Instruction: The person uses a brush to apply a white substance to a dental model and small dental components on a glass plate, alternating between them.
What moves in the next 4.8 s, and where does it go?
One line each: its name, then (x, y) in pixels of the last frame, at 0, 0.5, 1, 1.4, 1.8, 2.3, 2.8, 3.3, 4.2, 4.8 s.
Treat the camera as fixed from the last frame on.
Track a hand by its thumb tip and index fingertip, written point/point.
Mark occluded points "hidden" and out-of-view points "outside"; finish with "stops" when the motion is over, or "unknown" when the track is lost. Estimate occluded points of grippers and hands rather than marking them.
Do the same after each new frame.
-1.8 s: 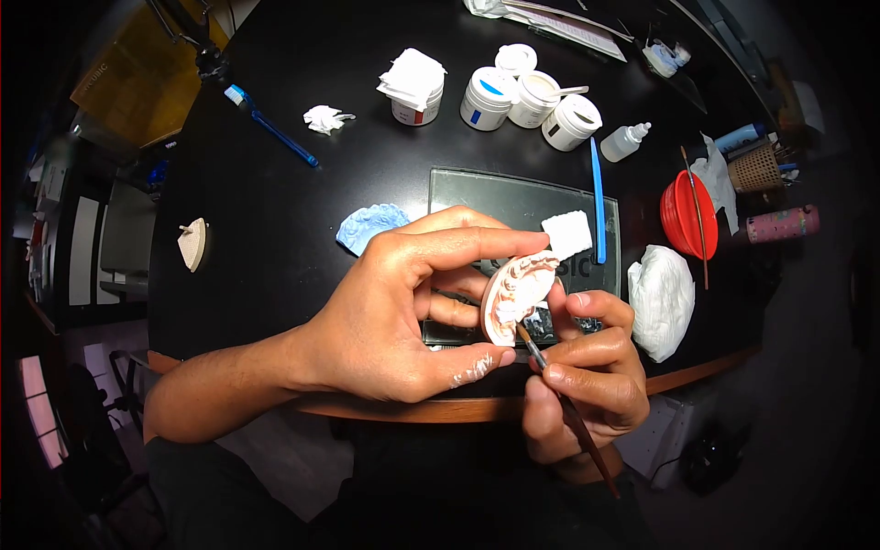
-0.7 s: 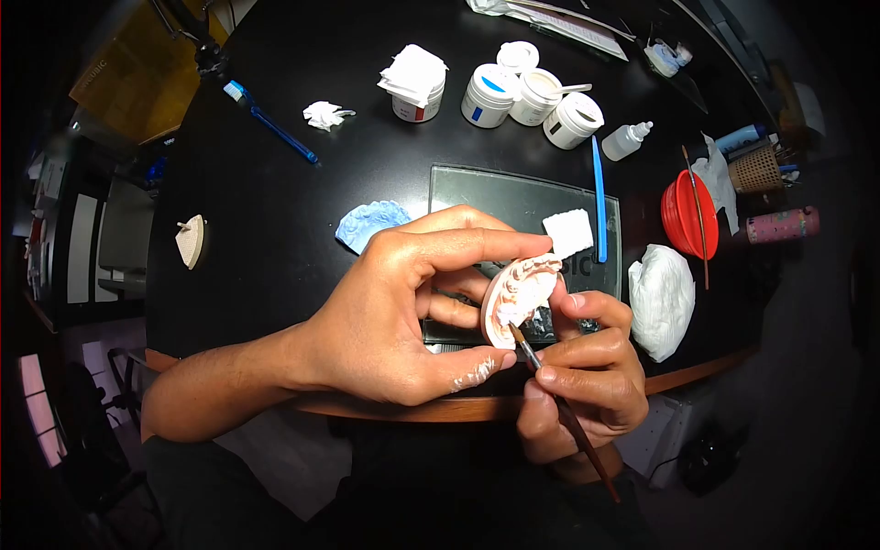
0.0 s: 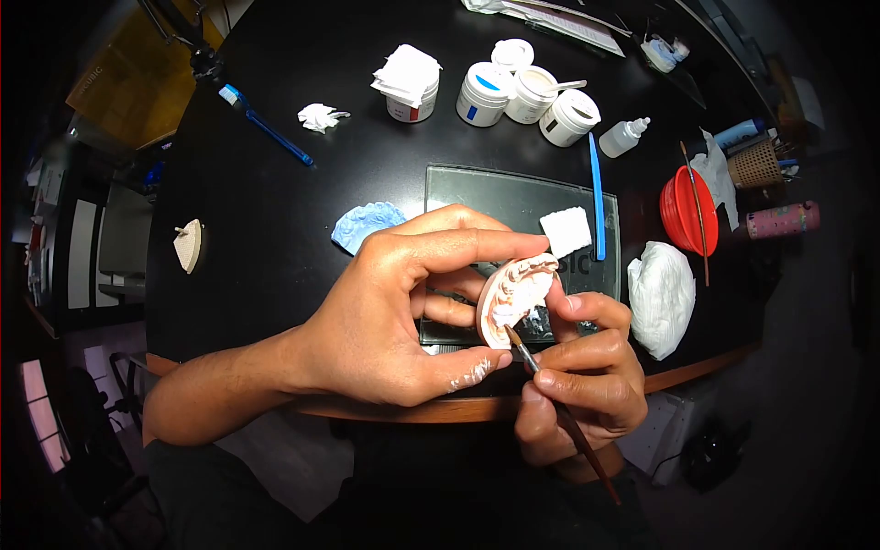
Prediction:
pale pink dental model: (513, 297) (507, 289) (505, 290) (503, 290) (501, 290) (501, 291) (500, 291) (502, 291) (492, 279) (489, 265)
brown-handled brush with metal ferrule: (562, 412) (570, 410) (568, 411) (568, 411) (568, 412) (565, 411) (566, 411) (568, 412) (606, 397) (735, 237)
right hand: (525, 378)/(535, 377) (526, 377)/(547, 372) (521, 373)/(541, 373) (521, 373)/(541, 373) (521, 375)/(540, 375) (518, 373)/(537, 373) (519, 373)/(538, 372) (523, 377)/(541, 377) (579, 356)/(611, 355) (706, 223)/(706, 225)

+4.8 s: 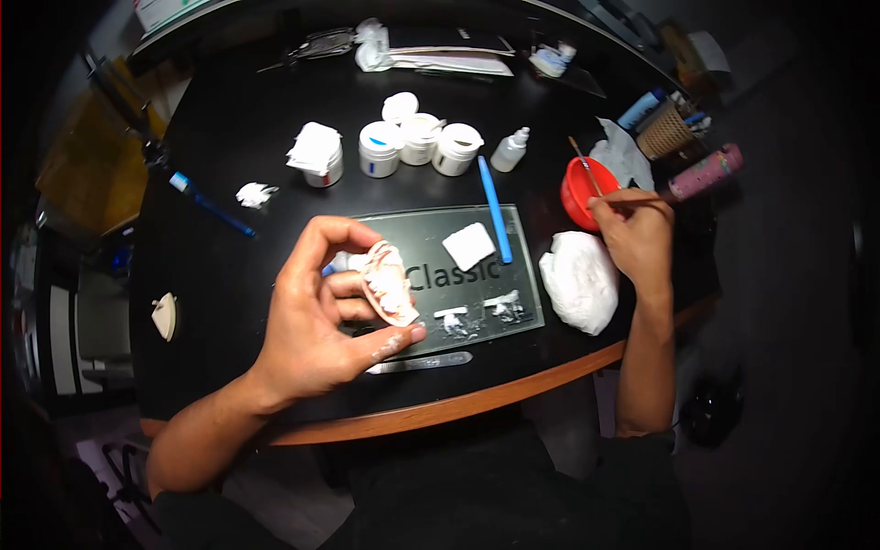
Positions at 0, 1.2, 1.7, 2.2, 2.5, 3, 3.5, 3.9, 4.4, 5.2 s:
pale pink dental model: (389, 283) (374, 266) (370, 259) (374, 268) (381, 264) (386, 257) (386, 261) (396, 278) stops
brown-handled brush with metal ferrule: (635, 202) (478, 277) (491, 258) (491, 325) (489, 329) (487, 322) (484, 321) (489, 322) (480, 325) (478, 326)
left hand: (413, 332)/(376, 239) (401, 309)/(364, 217) (395, 297)/(346, 219) (396, 306)/(346, 225) (400, 309)/(362, 219) (396, 306)/(377, 207) (398, 313)/(385, 207) (400, 327)/(395, 240) (388, 323)/(396, 246) (390, 321)/(396, 248)
right hand: (602, 200)/(604, 202) (408, 291)/(414, 274) (461, 242)/(439, 226) (441, 314)/(440, 293) (439, 316)/(435, 298) (439, 307)/(431, 292) (438, 313)/(430, 294) (449, 316)/(435, 305) (437, 317)/(426, 307) (434, 319)/(420, 308)

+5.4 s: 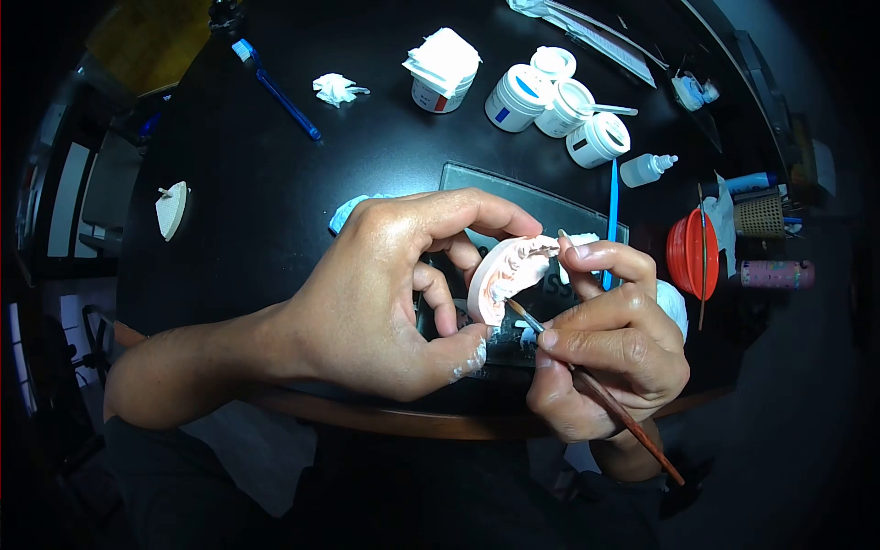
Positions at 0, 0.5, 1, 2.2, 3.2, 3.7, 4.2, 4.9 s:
brown-handled brush with metal ferrule: (594, 388) (595, 392) (594, 413) (596, 400) stops
left hand: (482, 332)/(522, 238) (483, 335)/(521, 237) (498, 336)/(527, 218) (497, 324)/(507, 194) (503, 327)/(492, 198) (503, 328)/(493, 200) (496, 322)/(499, 203) (495, 321)/(500, 205)
right hand: (536, 352)/(539, 338) (534, 354)/(540, 347) (524, 377)/(540, 364) (529, 352)/(551, 352) (523, 361)/(550, 359) stops

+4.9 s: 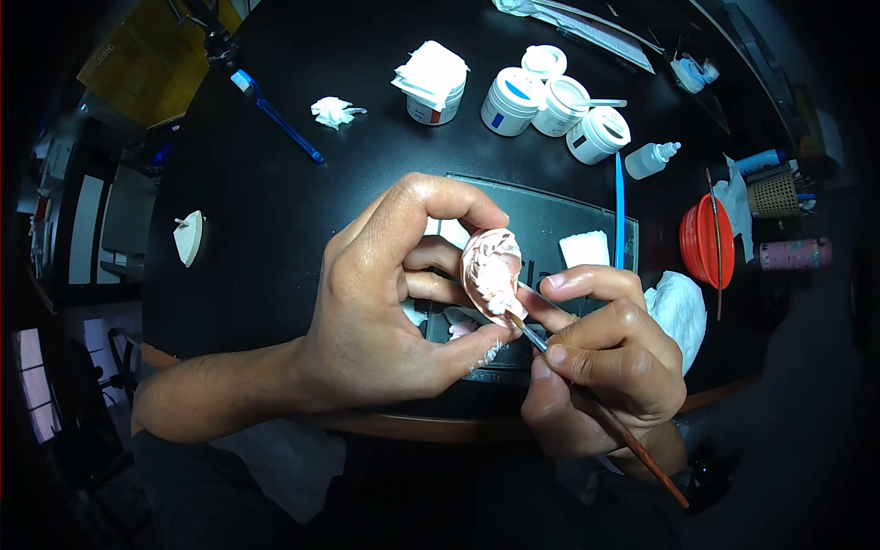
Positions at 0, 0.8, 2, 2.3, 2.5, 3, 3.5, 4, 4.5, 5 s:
pale pink dental model: (492, 278) (493, 278) (492, 272) (493, 265) (496, 261) (518, 278) stops
brown-handled brush with metal ferrule: (597, 407) (596, 407) (599, 412) (584, 428) (593, 439) (621, 396) (612, 394) stops
left hand: (499, 328)/(490, 215) (499, 329)/(491, 217) (498, 327)/(489, 210) (498, 322)/(491, 201) (500, 323)/(500, 197) (499, 344)/(520, 235) stops
right hand: (522, 364)/(547, 364) (521, 361)/(548, 362) (529, 372)/(551, 366) (517, 389)/(532, 387) (524, 398)/(537, 399) (561, 355)/(569, 359) (553, 347)/(558, 355) stops

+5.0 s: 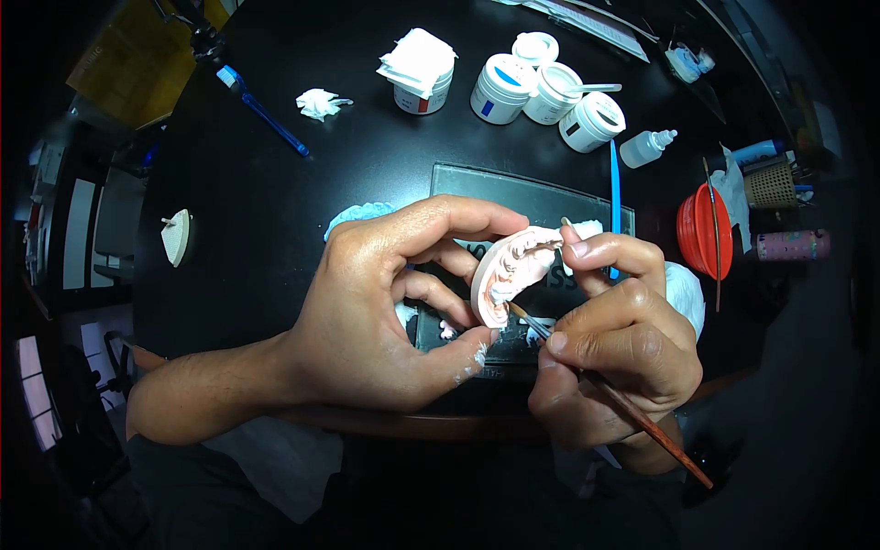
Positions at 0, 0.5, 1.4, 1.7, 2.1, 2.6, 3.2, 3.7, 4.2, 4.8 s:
pale pink dental model: (510, 269) (512, 271) (498, 257) (483, 258) stops
brown-handled brush with metal ferrule: (609, 393) (615, 396) (609, 401) (596, 403) stops
left hand: (489, 338)/(516, 226) (492, 342)/(516, 222) (493, 330)/(495, 193) (498, 323)/(482, 188) (493, 324)/(472, 197) stops
right hand: (550, 344)/(554, 353) (551, 345)/(564, 356) (536, 350)/(555, 349) (520, 353)/(543, 354) (516, 358)/(542, 354) (516, 355)/(542, 354) stops

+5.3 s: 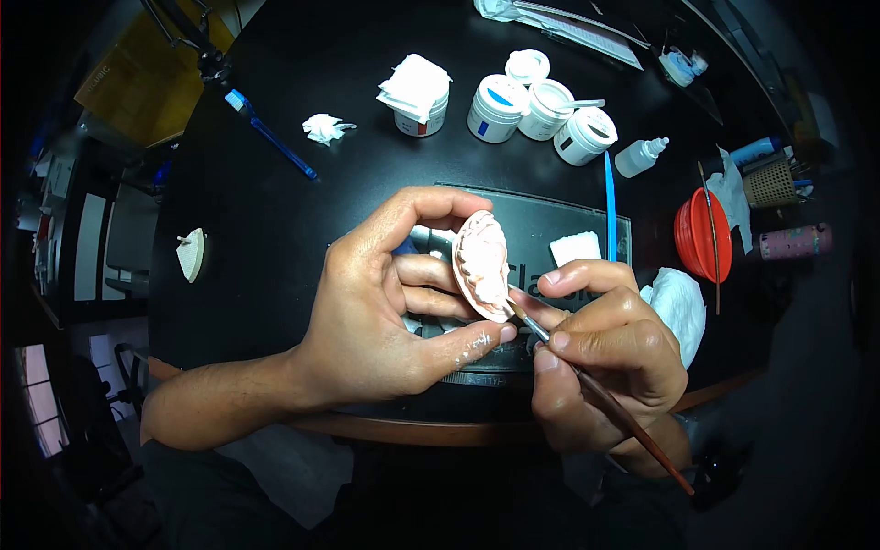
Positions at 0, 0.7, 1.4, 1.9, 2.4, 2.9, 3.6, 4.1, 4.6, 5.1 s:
pale pink dental model: (481, 265) (510, 291) (503, 312) (498, 311) (499, 311) (500, 310) (502, 311) (509, 300) stops
brown-handled brush with metal ferrule: (600, 393) (624, 387) (612, 399) (600, 400) (601, 401) (599, 399) (606, 402) (639, 411) stops
left hand: (501, 329)/(486, 207) (494, 360)/(505, 230) (473, 359)/(524, 271) (475, 362)/(521, 273) (469, 359)/(520, 271) (468, 360)/(522, 271) (465, 357)/(519, 269) (515, 335)/(504, 246) (502, 335)/(494, 240) (503, 339)/(494, 241)
right hand: (534, 351)/(551, 345) (559, 353)/(574, 346) (539, 363)/(556, 360) (525, 366)/(542, 360) (524, 369)/(544, 361) (520, 369)/(542, 359) (536, 367)/(555, 366) (605, 375)/(625, 374) (599, 372)/(614, 378) (602, 373)/(617, 379)

